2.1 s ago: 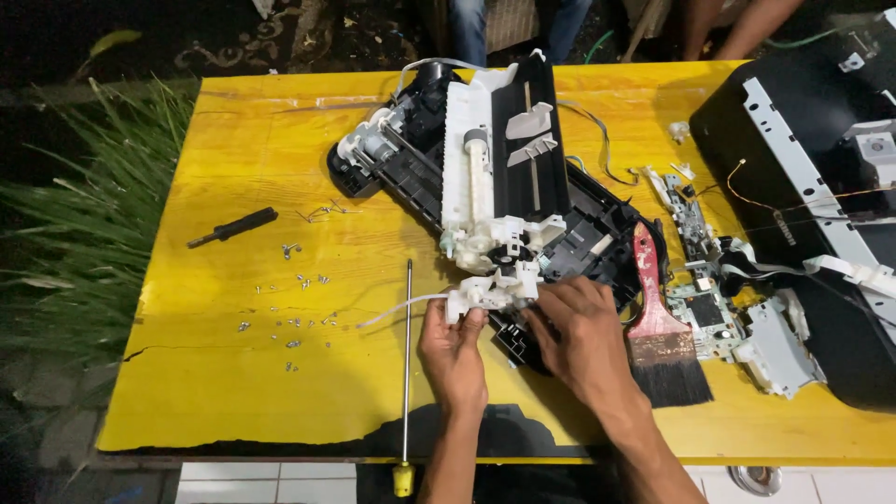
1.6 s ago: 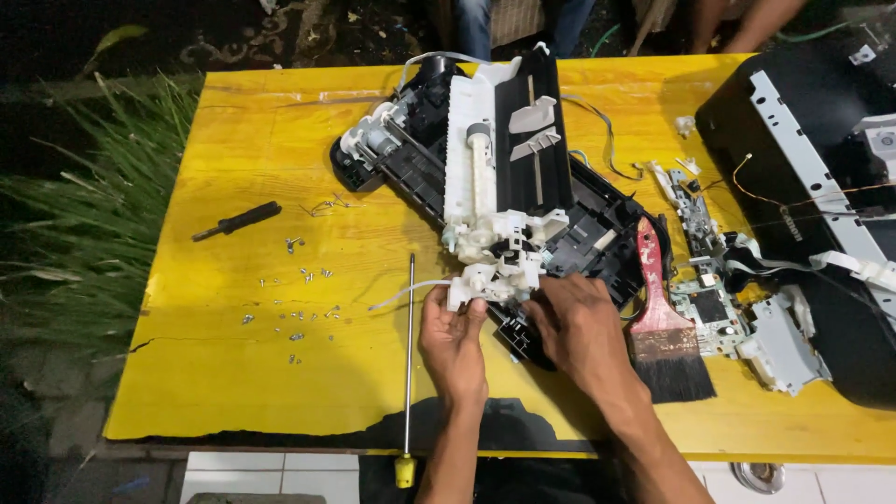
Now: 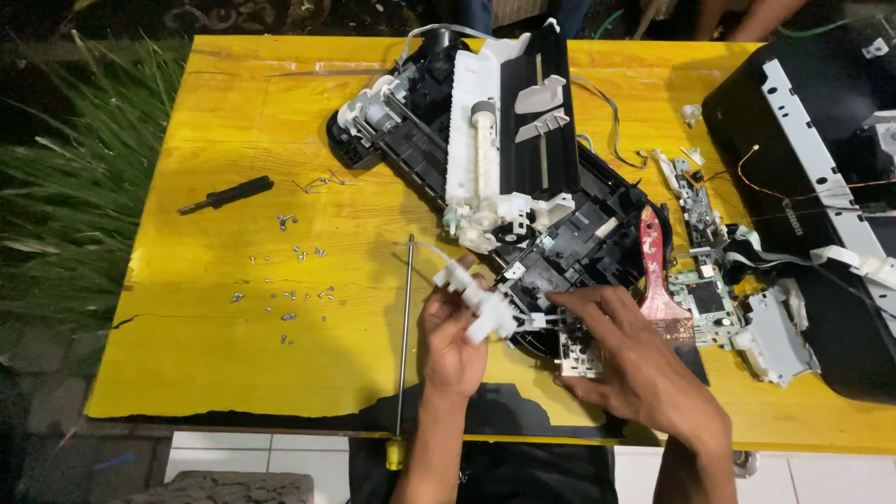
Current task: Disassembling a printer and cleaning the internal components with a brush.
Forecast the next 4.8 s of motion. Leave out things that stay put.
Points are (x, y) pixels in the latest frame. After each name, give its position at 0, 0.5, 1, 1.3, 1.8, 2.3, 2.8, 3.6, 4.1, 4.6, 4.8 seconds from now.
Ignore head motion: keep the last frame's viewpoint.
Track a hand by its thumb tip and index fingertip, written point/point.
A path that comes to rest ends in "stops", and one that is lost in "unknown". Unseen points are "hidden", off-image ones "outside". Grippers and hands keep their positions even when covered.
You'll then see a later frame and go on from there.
white plastic gear assembly with tube: (476, 300) (465, 345) (489, 309) (574, 299) (578, 298) (565, 294) (564, 294) (566, 296) (566, 294) (561, 291) (556, 286)
small white and black lattice printer part: (578, 351) (584, 353) (571, 318) hidden hidden hidden hidden hidden hidden hidden hidden
left hand: (473, 305)/(467, 263) (461, 290)/(495, 279) (483, 256)/(520, 248) (559, 250)/(584, 229) (574, 249)/(596, 235) (504, 293)/(504, 270) (502, 294)/(501, 278) (501, 290)/(502, 274) (501, 292)/(512, 281) (500, 292)/(511, 281) (496, 292)/(503, 278)
right hand: (562, 381)/(547, 298) (567, 386)/(551, 302) (546, 343)/(536, 260) (558, 341)/(541, 279) (587, 310)/(578, 284) (591, 304)/(590, 290) (585, 304)/(587, 290) (619, 310)/(597, 291) (613, 314)/(592, 286) (611, 301)/(592, 281) (606, 292)/(588, 280)

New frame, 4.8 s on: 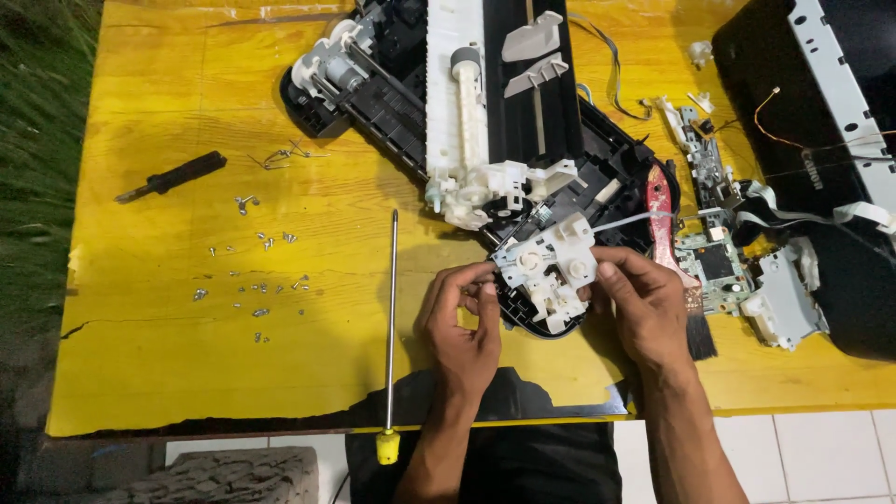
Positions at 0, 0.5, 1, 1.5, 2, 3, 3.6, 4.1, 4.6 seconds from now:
white plastic gear assembly with tube: (550, 269) (545, 261) (555, 252) (558, 258) (559, 263) (541, 279) (466, 276) (466, 273) (458, 273)
red-handled paintbrush: (669, 263) (669, 263) (669, 263) (669, 263) (669, 263) (669, 263) (669, 263) (669, 263) (666, 281)
left hand: (483, 283)/(490, 265) (487, 295)/(484, 252) (506, 294)/(501, 269) (521, 290)/(507, 267) (513, 290)/(494, 259) (562, 338)/(492, 253) (421, 317)/(447, 254) (411, 311)/(460, 278) (401, 303)/(457, 260)
right hand: (604, 271)/(584, 258) (591, 231)/(572, 237) (580, 205)/(564, 210) (591, 225)/(573, 216) (591, 240)/(577, 232) (592, 253)/(566, 267) (580, 254)/(570, 257) (537, 360)/(537, 350) (635, 334)/(686, 277)

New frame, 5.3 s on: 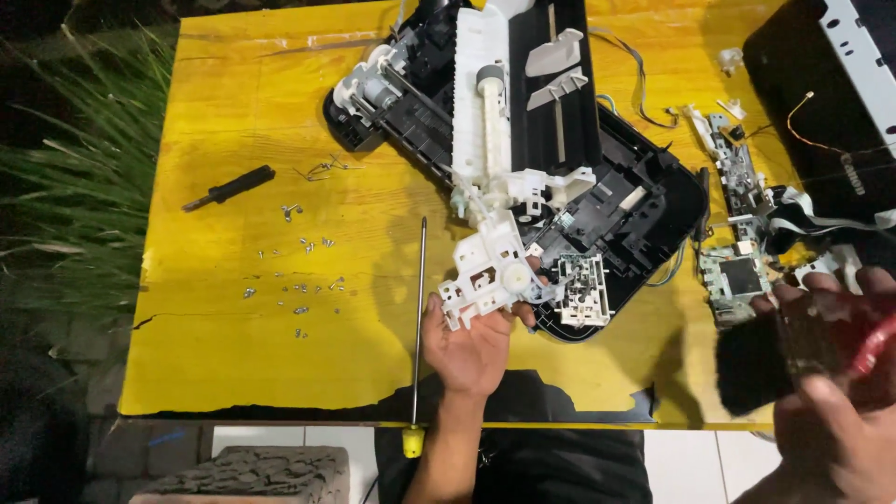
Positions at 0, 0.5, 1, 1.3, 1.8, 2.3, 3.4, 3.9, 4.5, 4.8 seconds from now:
white plastic gear assembly with tube: (489, 272) (489, 264) (491, 267) (495, 268) (491, 272) (501, 278) (497, 285) (502, 284) (501, 286) (490, 289)
red-handled paintbrush: (816, 343) (587, 366) (580, 368) (612, 387) (601, 404) (669, 310) (555, 397) (549, 400) (532, 397) (535, 345)
left hand: (436, 295)/(484, 247) (430, 297)/(481, 264) (430, 310)/(491, 273) (437, 304)/(475, 260) (442, 308)/(468, 267) (447, 307)/(481, 263) (442, 301)/(464, 302) (450, 303)/(472, 296) (447, 303)/(476, 296) (455, 294)/(501, 265)
right hand: (805, 372)/(866, 276) (556, 393)/(583, 379) (553, 377)/(574, 373) (588, 393)/(607, 377) (566, 404)/(574, 389) (634, 313)/(684, 295) (569, 408)/(546, 385) (548, 390)/(522, 372) (558, 449)/(519, 382) (524, 370)/(535, 326)

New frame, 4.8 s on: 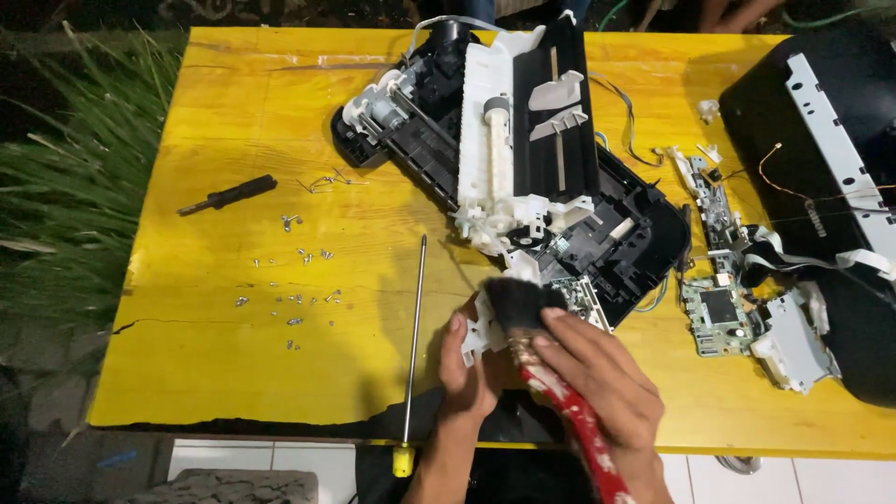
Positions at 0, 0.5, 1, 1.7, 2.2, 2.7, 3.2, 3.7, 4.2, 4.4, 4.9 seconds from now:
white plastic gear assembly with tube: (493, 311) (498, 301) (497, 302) (505, 305) (499, 306) (494, 303) (489, 302) (490, 298) (495, 300) (510, 307) (587, 322)
red-handled paintbrush: (543, 367) (557, 393) (556, 404) (586, 361) (617, 345) (647, 346) (635, 386) (722, 323) (694, 313) (695, 313) (709, 310)
left hand: (459, 314)/(503, 288) (450, 311)/(496, 284) (445, 312)/(499, 294) (461, 318)/(496, 295) (453, 316)/(478, 311) (445, 311)/(481, 288) (440, 306)/(505, 274) (438, 310)/(496, 265) (447, 312)/(490, 275) (483, 350)/(499, 274) (611, 391)/(551, 290)
right hand: (530, 392)/(543, 348) (579, 436)/(555, 373) (569, 416)/(548, 386) (565, 366)/(570, 346) (594, 347)/(611, 326) (632, 352)/(655, 335) (599, 385)/(612, 373) (708, 324)/(726, 316) (699, 326)/(726, 301) (708, 331)/(731, 310) (603, 351)/(597, 341)

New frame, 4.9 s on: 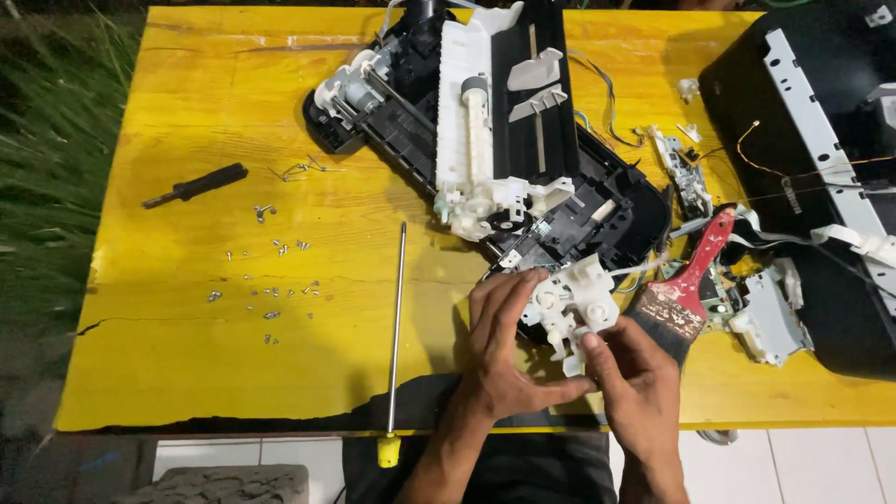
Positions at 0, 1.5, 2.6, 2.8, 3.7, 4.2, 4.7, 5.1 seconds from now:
white plastic gear assembly with tube: (571, 308) (576, 306) (542, 270) (534, 256) (480, 266) (506, 239) stops
left hand: (595, 376)/(534, 278) (596, 366)/(552, 311) (483, 316)/(495, 265) (492, 311)/(490, 270) (479, 277)/(460, 249) (472, 263)/(459, 238) (473, 255)/(442, 233) (462, 261)/(445, 242)
right hand: (587, 336)/(581, 327) (594, 335)/(584, 326) (572, 253)/(567, 242) (566, 240)/(565, 231) (503, 254)/(485, 238) (563, 239)/(568, 232) (542, 249)/(548, 243) (531, 253)/(544, 253)

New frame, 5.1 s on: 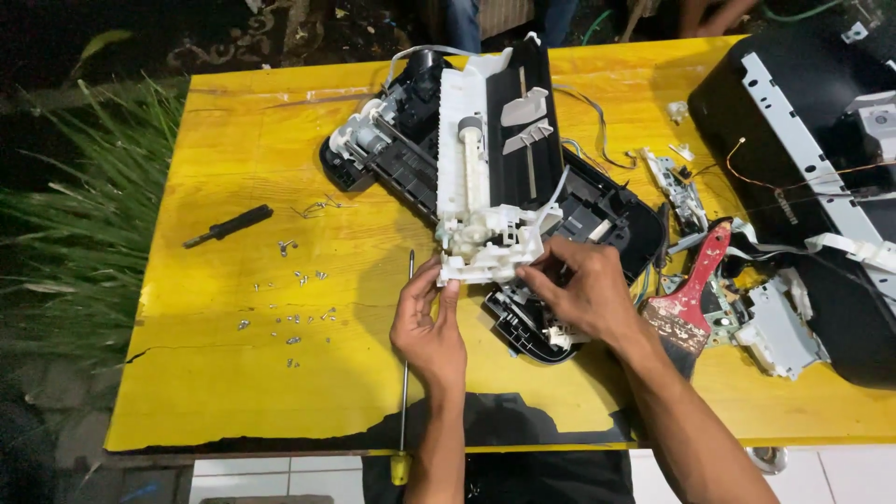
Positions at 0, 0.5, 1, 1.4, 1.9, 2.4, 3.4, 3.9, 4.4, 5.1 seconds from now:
white plastic gear assembly with tube: (491, 259) (492, 278) (503, 294) (508, 300) (513, 315) (507, 275) (518, 257) (541, 286) (532, 267) (521, 263)
left hand: (457, 285)/(440, 268) (453, 292)/(438, 280) (461, 298)/(448, 294) (467, 300)/(456, 298) (474, 306)/(460, 314) (467, 298)/(451, 295) (476, 298)/(461, 282) (485, 299)/(489, 289) (482, 298)/(475, 277) (476, 298)/(464, 279)
right hand: (521, 275)/(534, 274) (525, 299)/(542, 296) (535, 310)/(533, 291) (546, 317)/(537, 296) (548, 321)/(534, 294) (543, 286)/(545, 279) (545, 280)/(555, 265) (558, 294)/(560, 278) (555, 277)/(552, 253) (545, 266)/(550, 244)

